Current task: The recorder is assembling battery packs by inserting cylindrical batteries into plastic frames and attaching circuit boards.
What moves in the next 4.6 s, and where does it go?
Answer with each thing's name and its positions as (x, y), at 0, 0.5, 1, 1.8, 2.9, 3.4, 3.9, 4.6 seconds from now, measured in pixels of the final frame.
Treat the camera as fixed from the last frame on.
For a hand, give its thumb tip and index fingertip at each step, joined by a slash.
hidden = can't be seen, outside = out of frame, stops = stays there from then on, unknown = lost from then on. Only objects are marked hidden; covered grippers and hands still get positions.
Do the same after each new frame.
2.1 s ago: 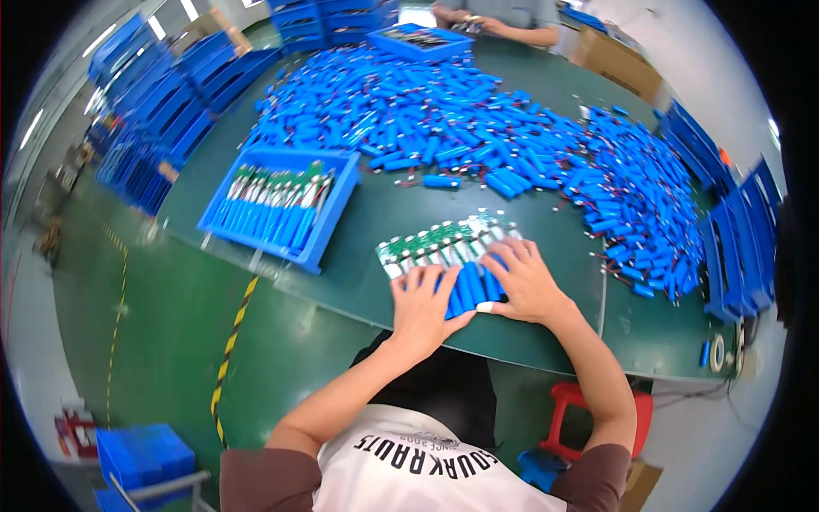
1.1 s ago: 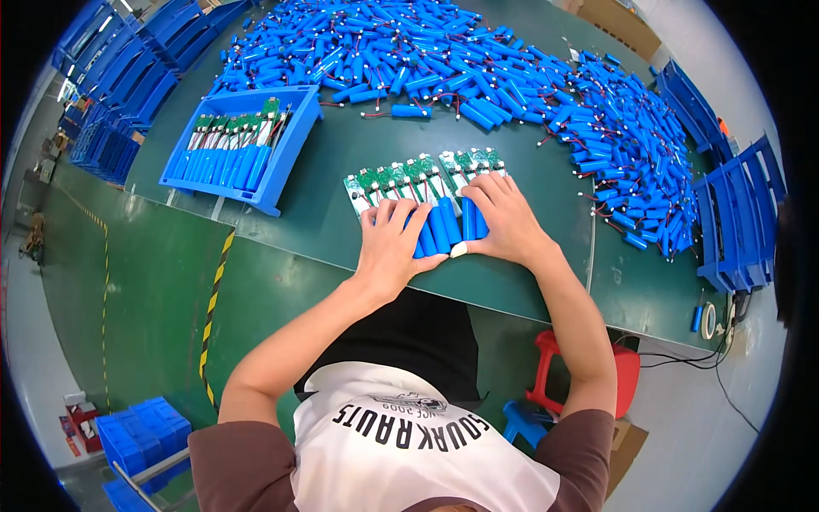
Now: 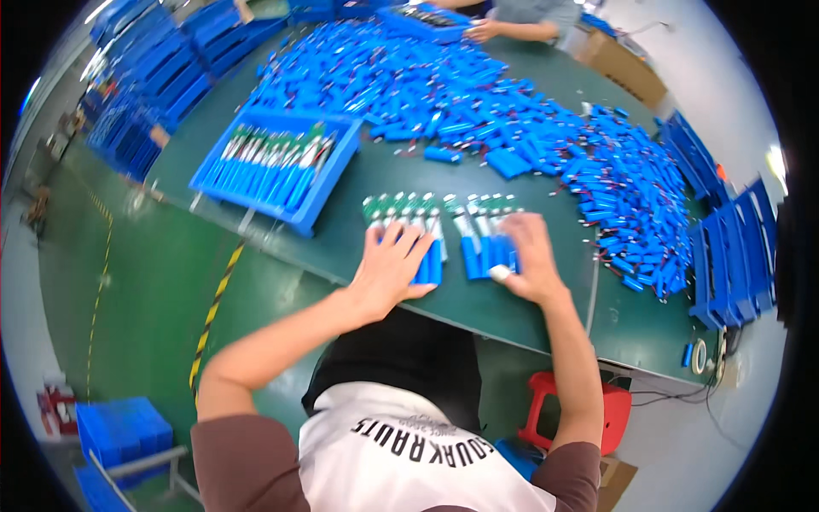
bunch of blue batteries with circuit boards: (404, 238) (261, 143) (265, 167) stops
bunch of blue batteries with circuit boards: (489, 238) (491, 239) (491, 239) (491, 239) (496, 231) (492, 228) (230, 123) (234, 160)
left hand: (425, 287)/(432, 238) (270, 197)/(280, 138) (272, 207)/(285, 168) (426, 309)/(437, 272) (504, 276)/(512, 236) (511, 270)/(513, 219) (251, 168)/(248, 112) (232, 202)/(247, 165)
right hand: (490, 271)/(502, 227) (502, 297)/(520, 273) (519, 292)/(536, 274) (534, 254)/(548, 234) (522, 240)/(529, 229) (550, 230)/(547, 226) (562, 246)/(559, 240) (559, 263)/(563, 254)

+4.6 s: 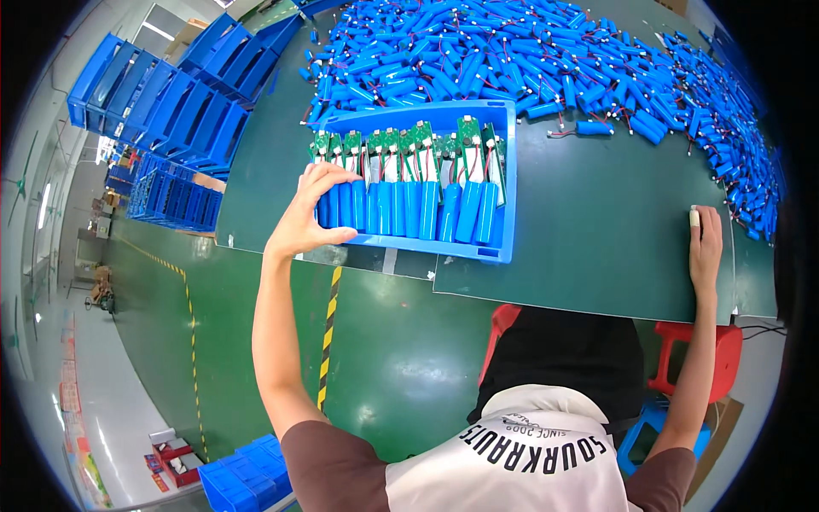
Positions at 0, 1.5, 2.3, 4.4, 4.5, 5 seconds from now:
bunch of blue batteries with circuit boards: (338, 183) (345, 182) (353, 176) hidden hidden hidden
blue tray of assembled battery packs: (412, 182) (412, 182) (412, 182) (292, 168) (265, 178) (263, 176)
left hand: (355, 236)/(357, 184) (350, 160)/(360, 171) (345, 163)/(340, 152) (251, 202)/(260, 202) (227, 212)/(237, 215) (233, 197)/(223, 208)
right hand: (698, 220)/(698, 208) (372, 141)/(372, 113) (384, 141)/(386, 121) (340, 232)/(338, 216) (352, 260)/(343, 242) unknown

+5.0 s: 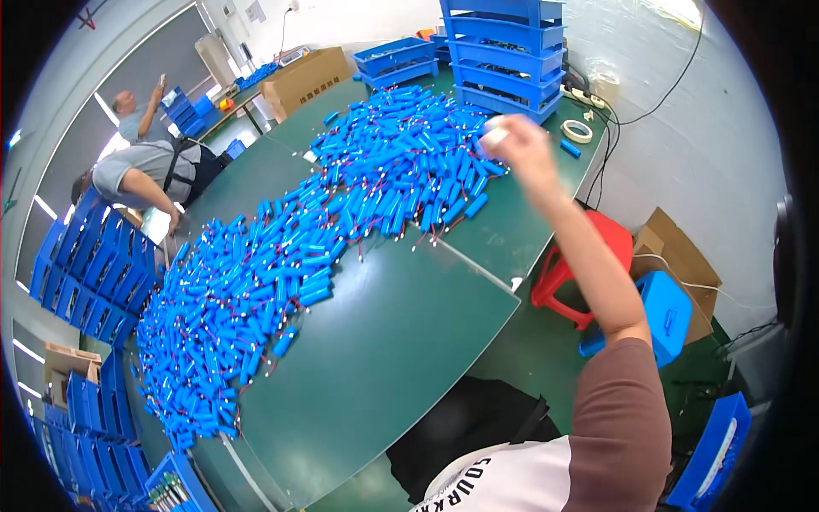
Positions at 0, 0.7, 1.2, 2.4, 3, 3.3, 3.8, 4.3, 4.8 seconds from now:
blue plastic tray for circuit boards: hidden outside outside (341, 326) (285, 344) (247, 342) (224, 365) (217, 385) (193, 444)
pile of green circuit boards: hidden hidden hidden (355, 330) (291, 337) (252, 331) (301, 367) (305, 379) (308, 377)
left hand: outside (496, 352)/(502, 304) (504, 339)/(509, 293) (358, 406)/(305, 375) (375, 378)/(329, 349) (348, 357)/(306, 334) (350, 355)/(315, 326) (364, 371)/(340, 348) (220, 473)/(215, 459)
right hand: (486, 138)/(482, 128) (540, 12)/outside outside (404, 197)/(385, 194) (280, 240)/(264, 220) (224, 237)/(208, 230) (199, 283)/(180, 278) (266, 249)/(210, 246) (243, 438)/(244, 411)

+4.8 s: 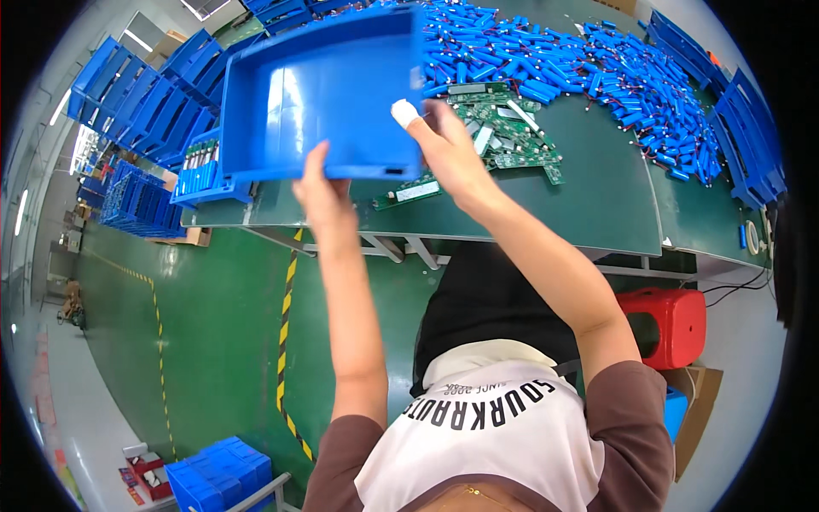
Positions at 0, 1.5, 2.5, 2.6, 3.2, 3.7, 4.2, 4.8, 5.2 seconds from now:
blue plastic tray for circuit boards: (322, 97) (337, 152) (339, 146) stops
pile of green circuit boards: (499, 134) (499, 134) (473, 118) (482, 117) (479, 128) stops
blue cylindrical battery: hidden hidden hidden hidden hidden hidden hidden (642, 142) (619, 155)
left hand: (319, 140)/(318, 132) (320, 174)/(322, 184) (496, 181)/(490, 135) (489, 176)/(484, 132) (627, 194)/(639, 132) (590, 148)/(598, 105) (608, 158)/(606, 105) (607, 189)/(619, 172) (614, 175)/(614, 153)
right hand: (399, 118)/(408, 109) (424, 103)/(421, 99) (489, 162)/(509, 122) (492, 163)/(509, 121) (651, 145)/(663, 134) (593, 116)/(607, 105) (570, 108)/(582, 86) (639, 120)/(635, 110) (616, 132)/(605, 119)

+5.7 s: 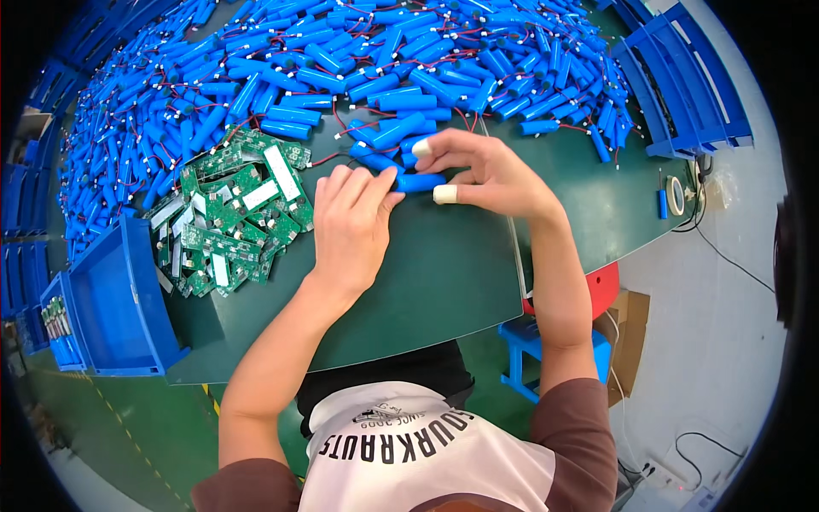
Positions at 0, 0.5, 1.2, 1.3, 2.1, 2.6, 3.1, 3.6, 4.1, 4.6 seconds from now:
blue cylindrical battery: (420, 183) (415, 222) (399, 231) (396, 231) (410, 240) (423, 250) (421, 249) (421, 266) (420, 264) (419, 272)
blue cylindrical battery: (376, 160) (376, 160) (401, 198) (395, 209) (414, 226) (425, 237) (423, 237) (420, 252) (417, 250) (415, 257)
blue cylindrical battery: hidden (434, 155) (434, 155) (434, 155) (464, 236) (423, 226) (426, 229) (420, 245) stops
blue cylindrical battery: hidden (427, 140) (427, 140) (427, 140) (427, 140) (427, 140) (423, 165) (431, 222) stops
blue cylindrical battery: hidden hidden hidden hidden (399, 130) (399, 130) (399, 130) (417, 142) (429, 148) (429, 209)
left hand: (392, 198)/(394, 175) (399, 236)/(410, 199) (383, 239)/(388, 224) (381, 237)/(389, 218) (397, 252)/(403, 220) (415, 256)/(419, 221) (418, 262)/(417, 210) (428, 273)/(423, 208) (422, 270)/(420, 207) (428, 276)/(426, 203)
right hand: (437, 188)/(418, 146) (429, 207)/(413, 177) (421, 181)/(416, 179) (417, 184)/(414, 186) (470, 243)/(474, 220) (452, 225)/(443, 210) (447, 177)/(446, 161) (438, 154)/(428, 131) (459, 159)/(444, 130) (430, 153)/(427, 131)

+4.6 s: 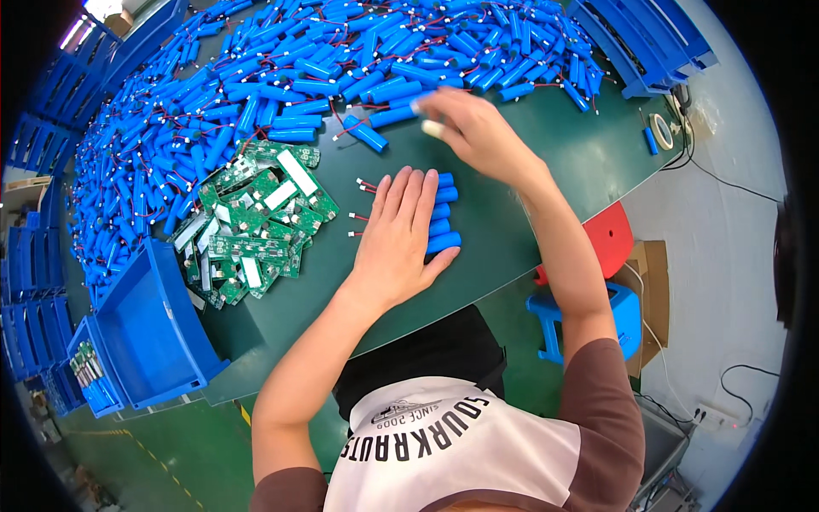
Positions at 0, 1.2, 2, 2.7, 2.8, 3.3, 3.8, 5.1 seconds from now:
blue cylindrical battery: (435, 228) hidden (421, 231) (421, 229) (420, 229) (417, 229) (416, 231) (434, 220)
blue cylindrical battery: (436, 211) hidden (421, 216) (419, 215) (420, 215) (417, 216) (418, 217) (428, 205)
blue cylindrical battery: (442, 196) hidden (423, 199) (421, 199) (421, 199) (416, 198) (416, 200) (422, 192)
blue cylindrical battery: (439, 180) hidden (425, 184) (421, 184) (420, 184) (417, 186) (419, 184) (418, 176)
blue cylindrical battery: (366, 133) hidden (417, 170) (414, 172) (413, 171) (409, 170) (409, 173) (411, 165)
blue cylindrical battery: (393, 115) (418, 162) (419, 157) (413, 159) (412, 157) (408, 161) (410, 156) (408, 151)
blue cylindrical battery: hidden (405, 115) (411, 137) (421, 147) (420, 134) (404, 143) stops
blue cylindrical battery: hidden (412, 101) (412, 101) (412, 101) (412, 101) (399, 110) (411, 103) (397, 126)
right hand: (429, 134)/(422, 116) (425, 133)/(427, 123) (429, 138)/(417, 125) (436, 146)/(425, 132) (436, 141)/(427, 125) (416, 119)/(403, 100) (418, 91)/(404, 94) (475, 147)/(439, 120)

